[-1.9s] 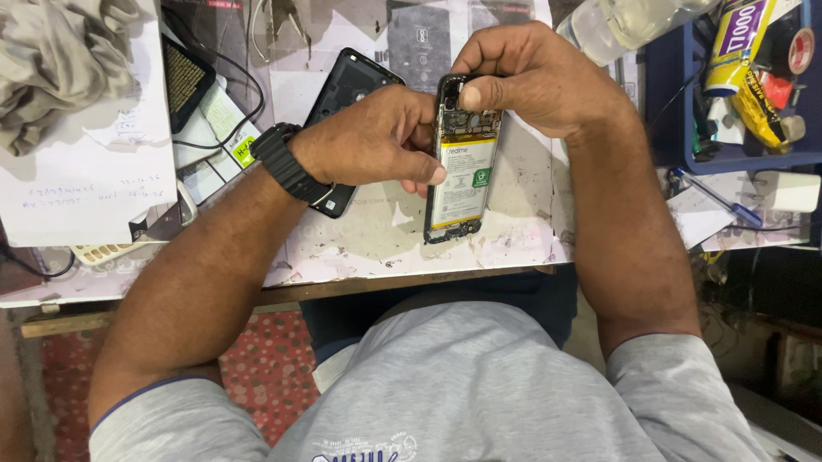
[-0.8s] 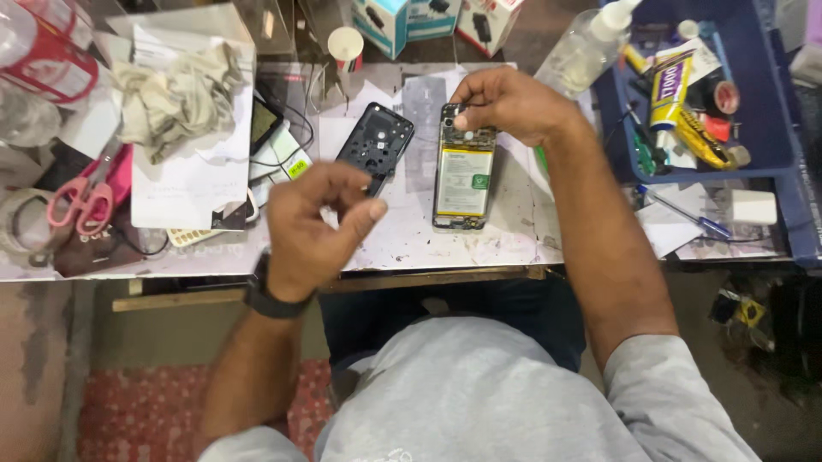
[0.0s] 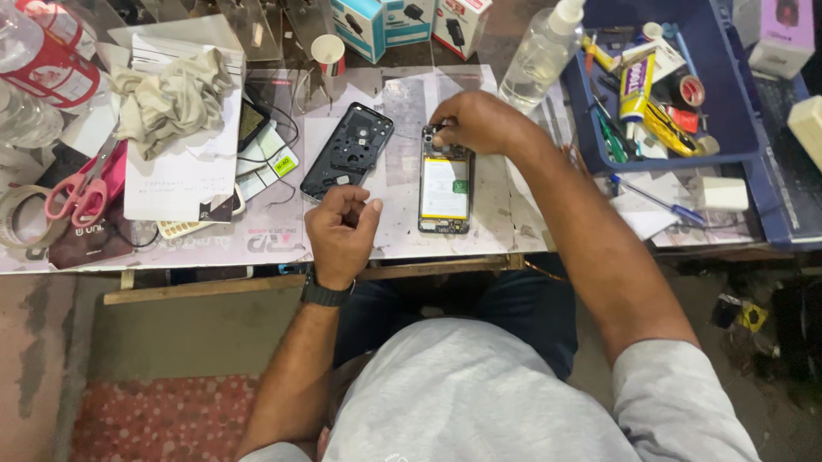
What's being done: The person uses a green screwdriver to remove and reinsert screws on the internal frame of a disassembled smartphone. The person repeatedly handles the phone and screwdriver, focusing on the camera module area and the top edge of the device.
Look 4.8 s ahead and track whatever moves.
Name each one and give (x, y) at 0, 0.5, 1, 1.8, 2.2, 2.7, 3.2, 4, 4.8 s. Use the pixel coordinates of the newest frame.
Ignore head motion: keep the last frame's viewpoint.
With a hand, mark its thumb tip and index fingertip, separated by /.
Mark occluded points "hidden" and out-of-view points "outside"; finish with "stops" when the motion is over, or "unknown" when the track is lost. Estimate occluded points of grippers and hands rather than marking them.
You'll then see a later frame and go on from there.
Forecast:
black plastic motherboard cover plate: (355, 146) (355, 146) (355, 146) (349, 150) (349, 149) (423, 156) (475, 139) (451, 145) (444, 142)
left hand: (378, 202)/(367, 197) (355, 207)/(344, 202) (307, 217)/(289, 212) (316, 213)/(301, 208) (319, 213)/(301, 206) (330, 212)/(316, 203) (424, 214)/(418, 194) (429, 223)/(423, 208) (430, 224)/(422, 208)
right hand: (428, 144)/(423, 123) (450, 145)/(449, 121) (469, 158)/(474, 148) (371, 174)/(369, 148) (374, 170)/(368, 142) (449, 180)/(448, 155) (510, 141)/(489, 145) (467, 167)/(474, 139) (464, 163)/(466, 134)

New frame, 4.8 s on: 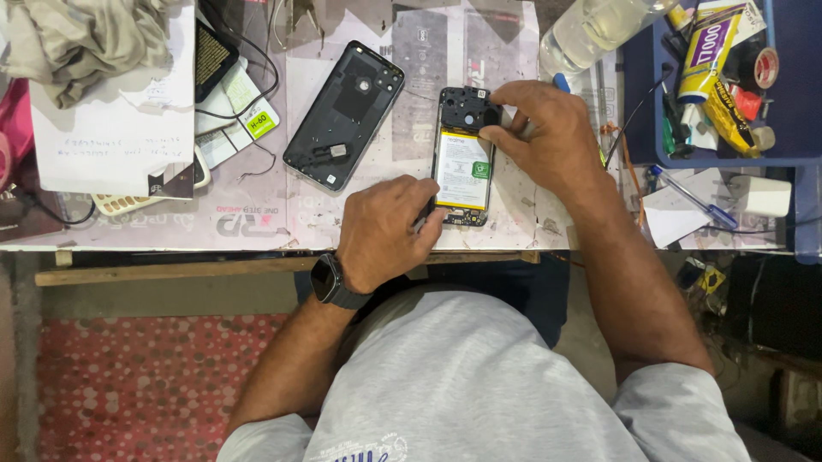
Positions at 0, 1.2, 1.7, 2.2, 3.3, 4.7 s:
metallic green screwdriver: (590, 135) (590, 135) (590, 135) (577, 116) (382, 100) (346, 151)
left hand: (442, 211)/(435, 192) (437, 233)/(436, 212) (439, 223)/(430, 222) (438, 221)/(428, 220) (263, 164)/(256, 153) (333, 182)/(316, 159)
right hand: (486, 133)/(495, 99) (477, 116)/(482, 98) (640, 151)/(652, 138) (596, 123)/(585, 112) (388, 100)/(396, 87) (355, 152)/(349, 112)

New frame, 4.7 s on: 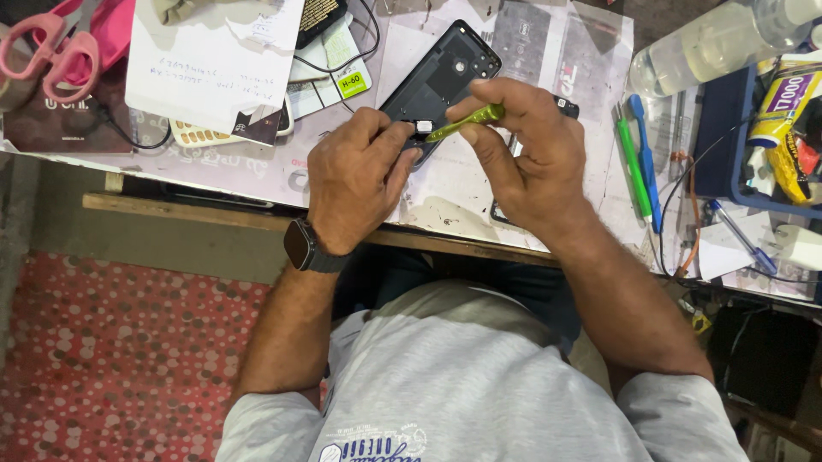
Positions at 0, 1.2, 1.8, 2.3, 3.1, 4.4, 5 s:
black plastic motherboard cover plate: (547, 119) (547, 119) (547, 119) (547, 119) (547, 119) (488, 95) (446, 73)
metallic green screwdriver: (464, 123) (609, 120) (607, 124) (607, 125) (649, 113) (547, 64) (546, 40)
left hand: (416, 155)/(409, 129) (500, 187)/(501, 183) (509, 187)/(507, 181) (515, 178)/(507, 174) (504, 183)/(513, 176) (479, 185)/(483, 184) (422, 130)/(425, 123)
right hand: (465, 126)/(482, 84) (601, 127)/(618, 110) (600, 125)/(618, 113) (596, 126)/(615, 111) (635, 122)/(634, 111) (507, 87)/(516, 83) (526, 52)/(527, 60)

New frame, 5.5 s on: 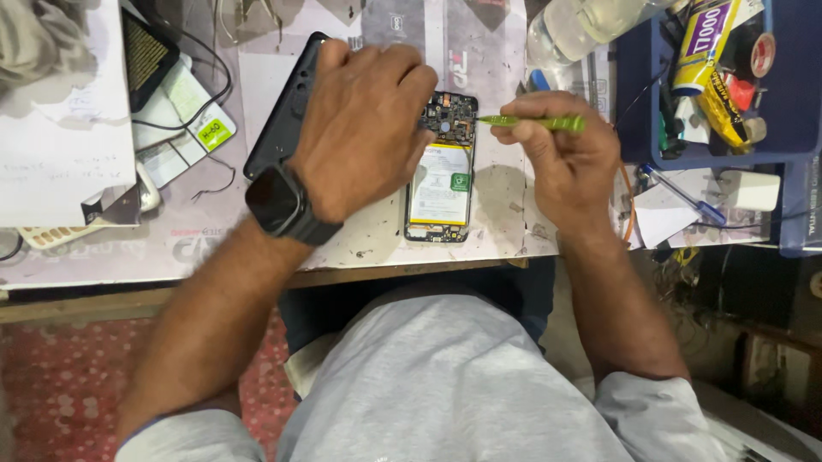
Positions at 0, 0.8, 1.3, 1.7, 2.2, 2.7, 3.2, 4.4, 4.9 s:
metallic green screwdriver: (529, 123) (492, 26) (483, 30) (483, 30) (535, 24) (467, 79) (466, 82) (483, 72) (506, 49)
left hand: (424, 136)/(426, 94) (430, 142)/(427, 104) (428, 123)/(435, 112) (428, 130)/(435, 123) (420, 137)/(432, 132) (420, 137)/(436, 130) (420, 134)/(430, 112) (409, 113)/(424, 89) (412, 116)/(424, 90)
right hand: (525, 125)/(522, 116) (499, 62)/(506, 51) (497, 60)/(500, 50) (500, 59)/(500, 49) (550, 44)/(543, 33) (457, 137)/(458, 105) (458, 141)/(457, 100) (473, 126)/(471, 85) (494, 91)/(494, 69)

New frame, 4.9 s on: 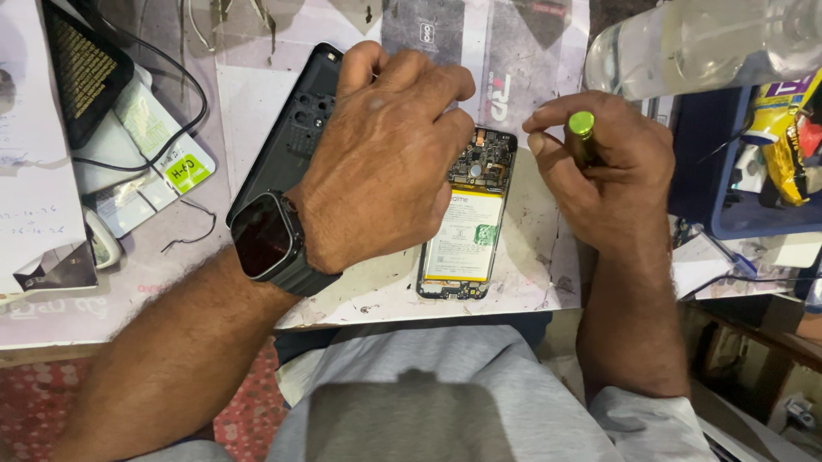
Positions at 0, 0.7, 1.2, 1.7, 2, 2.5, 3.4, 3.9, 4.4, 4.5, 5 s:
black plastic motherboard cover plate: (308, 124) (308, 124) (308, 124) (308, 124) (308, 124) (308, 124) (325, 120) (513, 149) (471, 155) stops
metallic green screwdriver: (582, 133) (555, 130) (543, 132) (578, 111) (595, 202) (552, 225) (588, 278) stops
left hand: (437, 165)/(456, 136) (444, 187)/(466, 174) (443, 192)/(464, 178) (455, 152)/(466, 140) (472, 369)/(499, 380) outside outside (410, 187)/(432, 163) (417, 122)/(442, 117) (418, 133)/(438, 127) (409, 117)/(433, 99)
right hand: (537, 134)/(542, 112) (508, 158)/(526, 116) (502, 165)/(517, 123) (556, 119)/(541, 114) (560, 197)/(579, 187) (535, 222)/(557, 203) (355, 147)/(334, 95) (523, 175)/(529, 138) (490, 188)/(487, 149) (489, 188)/(485, 152) (492, 181)/(481, 158)

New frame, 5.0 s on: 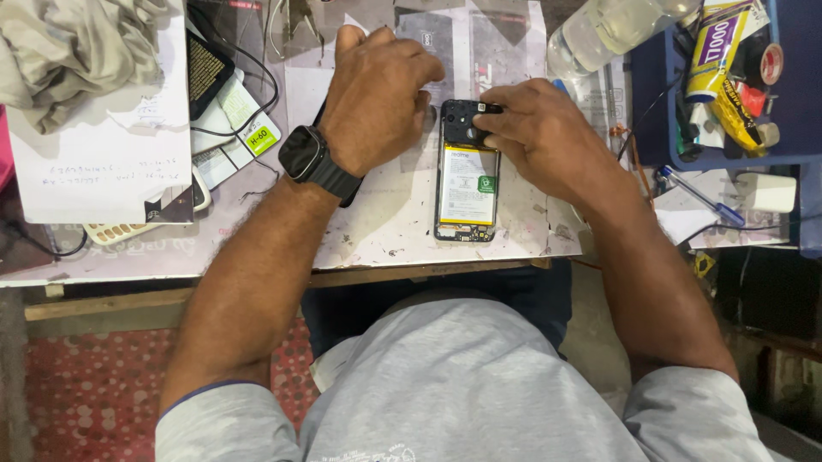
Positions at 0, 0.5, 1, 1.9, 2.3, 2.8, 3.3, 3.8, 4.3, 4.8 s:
opened smartphone with exposed battery: (469, 171) (468, 172) (467, 173) (464, 172) (463, 166) (460, 172) (468, 163) (478, 156) (472, 151) (471, 157)
black plastic motherboard cover plate: (470, 122) (475, 125) (476, 124) (472, 122) (462, 119) (464, 126) (477, 112) (492, 106) (489, 108) (488, 113)
left hand: (421, 98)/(438, 81) (451, 133)/(458, 109) (456, 145)/(464, 103) (463, 134)/(472, 98) (449, 270)/(465, 221) (437, 259)/(446, 232) (440, 261)/(449, 229) (472, 120)/(477, 56) (468, 117)/(471, 97) (460, 123)/(466, 99)
right hand: (492, 144)/(480, 123) (510, 134)/(502, 97) (500, 141)/(501, 106) (491, 132)/(490, 102) (482, 130)/(478, 89) (471, 136)/(469, 85) (477, 128)/(476, 94) (498, 121)/(497, 75) (512, 154)/(496, 104) (511, 153)/(494, 107)

